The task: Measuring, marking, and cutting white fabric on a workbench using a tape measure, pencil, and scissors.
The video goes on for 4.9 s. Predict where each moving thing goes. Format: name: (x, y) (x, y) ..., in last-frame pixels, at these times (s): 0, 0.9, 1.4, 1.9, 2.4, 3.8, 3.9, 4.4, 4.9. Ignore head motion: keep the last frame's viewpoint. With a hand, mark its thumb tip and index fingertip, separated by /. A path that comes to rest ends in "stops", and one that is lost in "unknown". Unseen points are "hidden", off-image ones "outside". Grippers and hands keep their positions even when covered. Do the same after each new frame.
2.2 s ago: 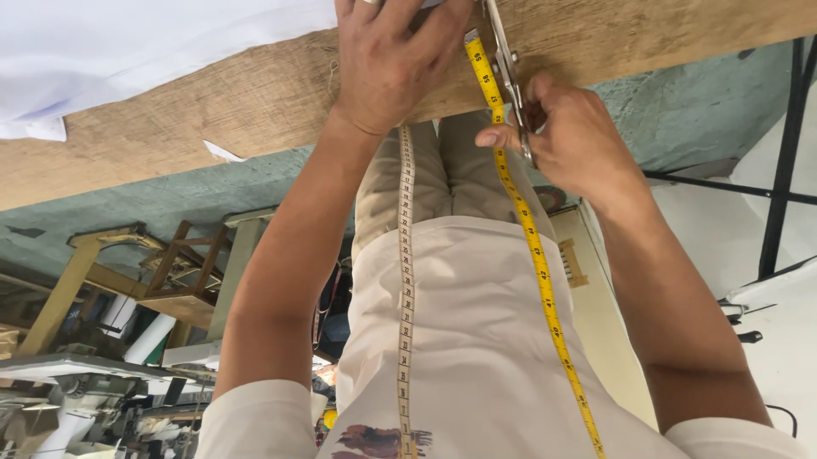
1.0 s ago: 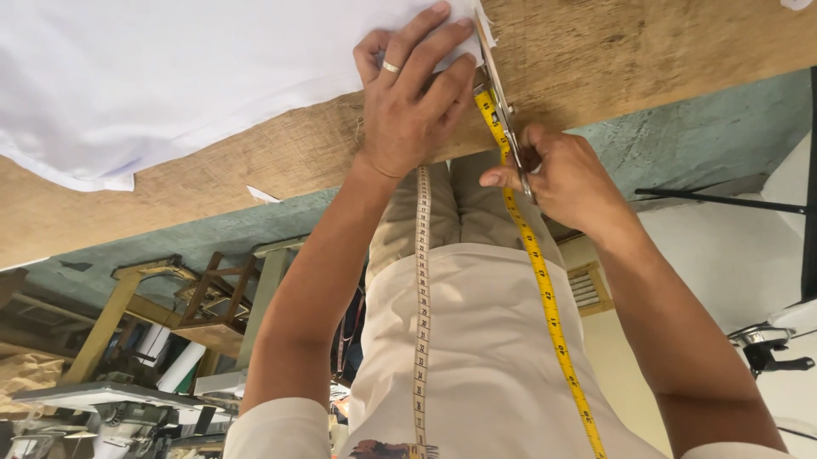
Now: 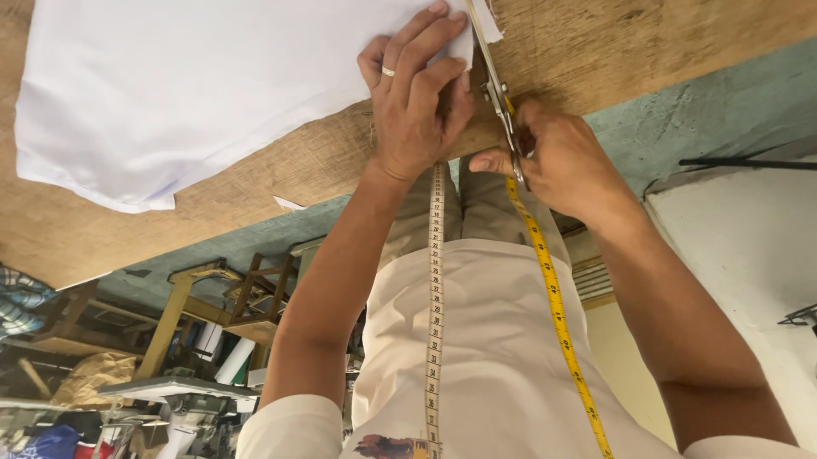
large metal tailor's scissors: (495, 92) (486, 92) (481, 90) (497, 98) outside outside outside outside outside
white fabric sleeve piece: (223, 79) (223, 79) (223, 79) (223, 79) hidden hidden (340, 93) (340, 93) (286, 64)
left hand: (459, 67)/(459, 72) (444, 67)/(441, 70) (442, 72)/(440, 71) (452, 80)/(450, 68) unknown
right hand: (472, 164)/(528, 151) (459, 158)/(513, 151) (452, 162)/(494, 142) (471, 161)/(512, 156) (616, 28)/(665, 24) (558, 5)/outside (601, 26)/outside (649, 19)/outside (487, 35)/(515, 24)

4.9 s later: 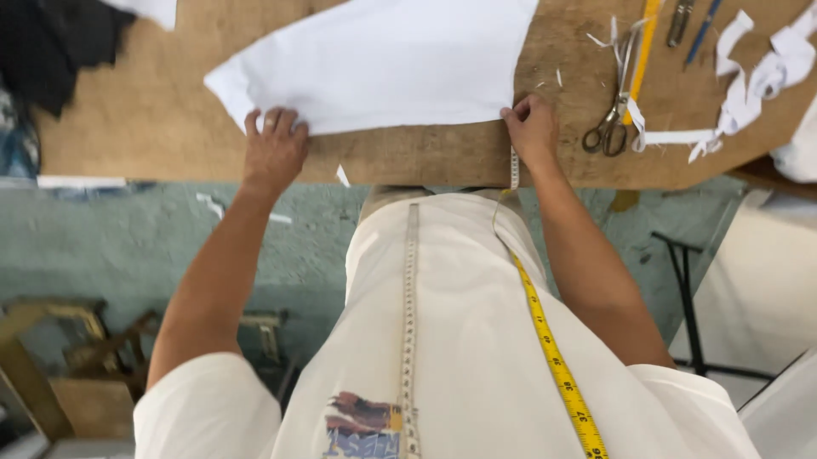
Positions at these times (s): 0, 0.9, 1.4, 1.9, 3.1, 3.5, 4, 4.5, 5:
white fabric sleeve piece: (402, 70) (401, 66) (384, 61) (408, 15) (442, 12) (438, 36) (452, 16) (436, 25) (419, 27)
left hand: (308, 140)/(305, 128) (263, 113)/(265, 112) (272, 118)/(275, 116) (233, 13)/outside outside outside outside outside (313, 73)/(300, 65)
right hand: (503, 108)/(517, 110) (495, 104)/(497, 109) (496, 96)/(499, 106) (493, 15)/(491, 13) (468, 146)/(465, 152) (541, 92)/(542, 110) (533, 51)/(555, 52) unknown

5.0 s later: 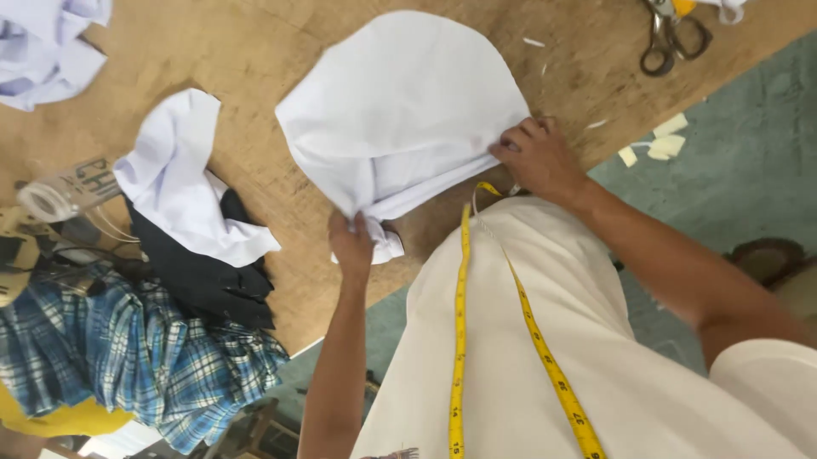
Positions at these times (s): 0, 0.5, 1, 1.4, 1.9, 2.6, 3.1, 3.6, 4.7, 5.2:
white fabric sleeve piece: (398, 117) (402, 142) (408, 144) (452, 148) (455, 168) (435, 157) (451, 164) hidden (421, 179) (420, 169)
left hand: (356, 210)/(345, 211) (341, 167)/(313, 150) (291, 144)/(285, 143) (440, 172)/(444, 156) unknown
right hand: (494, 151)/(489, 149) (477, 191)/(475, 187) (493, 173)/(482, 148) (505, 112)/(490, 127) (526, 143)/(520, 128) (522, 153)/(536, 128) (543, 145)/(548, 138) (564, 118)/(572, 108) (533, 131)/(550, 125) (539, 128)/(549, 128)

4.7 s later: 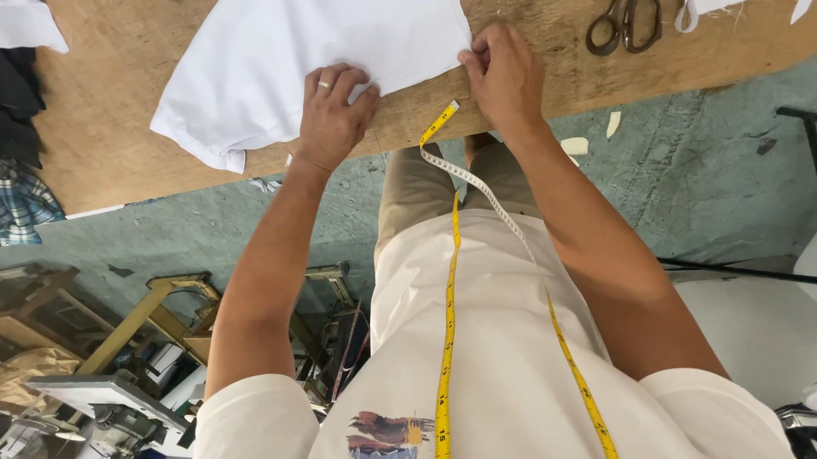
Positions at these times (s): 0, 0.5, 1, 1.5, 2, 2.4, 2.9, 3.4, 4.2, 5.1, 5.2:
large metal tailor's scissors: (624, 18) (624, 18) (624, 18) outside outside (466, 16) outside outside outside outside outside
white fabric sleeve piece: (319, 57) (320, 42) (348, 25) stops
left hand: (376, 87)/(375, 87) (380, 93)/(374, 78) outside outside outside outside outside outside outside stops
right hand: (463, 52)/(481, 52) (469, 50)/(479, 56) (624, 33)/(651, 9) (602, 28)/(632, 1) (567, 49)/(592, 43) (453, 108)/(497, 112) (414, 54)/(473, 67) (409, 55)/(464, 72) (407, 47)/(459, 69) (403, 37)/(461, 57) (402, 33)/(462, 52)

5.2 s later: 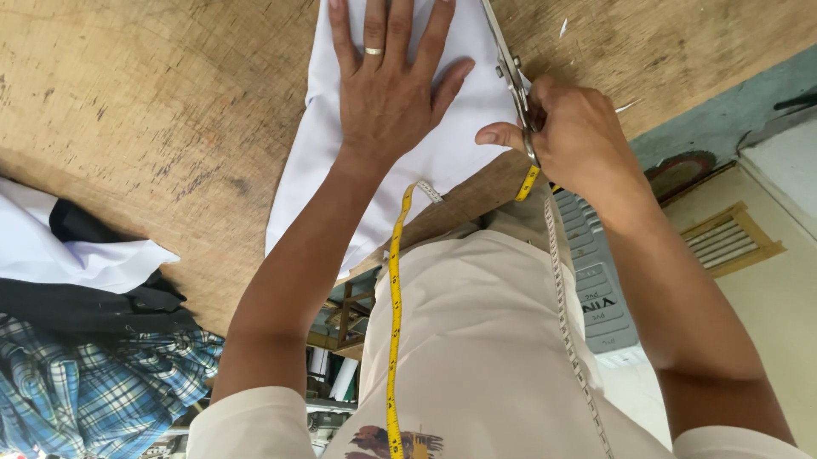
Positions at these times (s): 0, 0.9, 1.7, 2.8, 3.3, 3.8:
large metal tailor's scissors: (508, 69) (516, 53) (517, 38) (526, 16) stops
right hand: (479, 140)/(552, 129) (491, 127)/(562, 111) (492, 115)/(573, 96) (509, 103)/(584, 58) (508, 103)/(587, 60) (513, 104)/(598, 70)

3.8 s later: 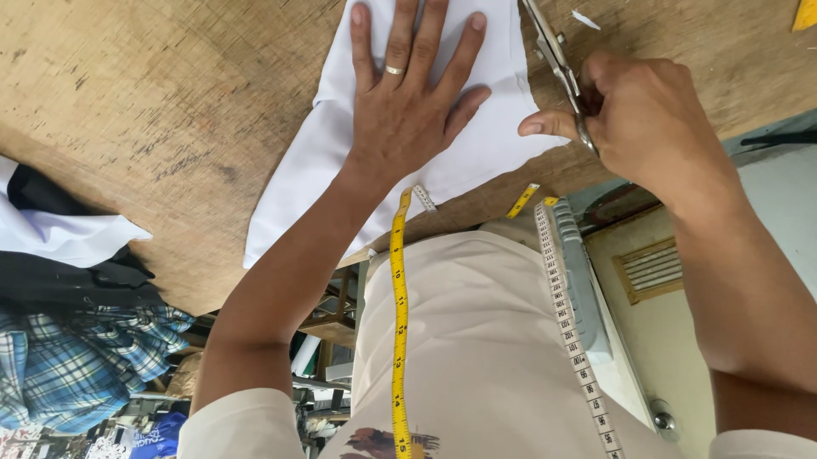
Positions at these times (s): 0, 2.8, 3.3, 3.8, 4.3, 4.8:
large metal tailor's scissors: (551, 48) outside (771, 130) (593, 151) (540, 105) (532, 110)
white fabric sleeve piece: (408, 128) (408, 128) (402, 140) (392, 159) (399, 130) (399, 130)
right hand: (524, 131)/(610, 112) (781, 168)/outside (736, 183)/(787, 177) (584, 207)/(625, 200) (505, 164)/(568, 158) (493, 169)/(550, 161)

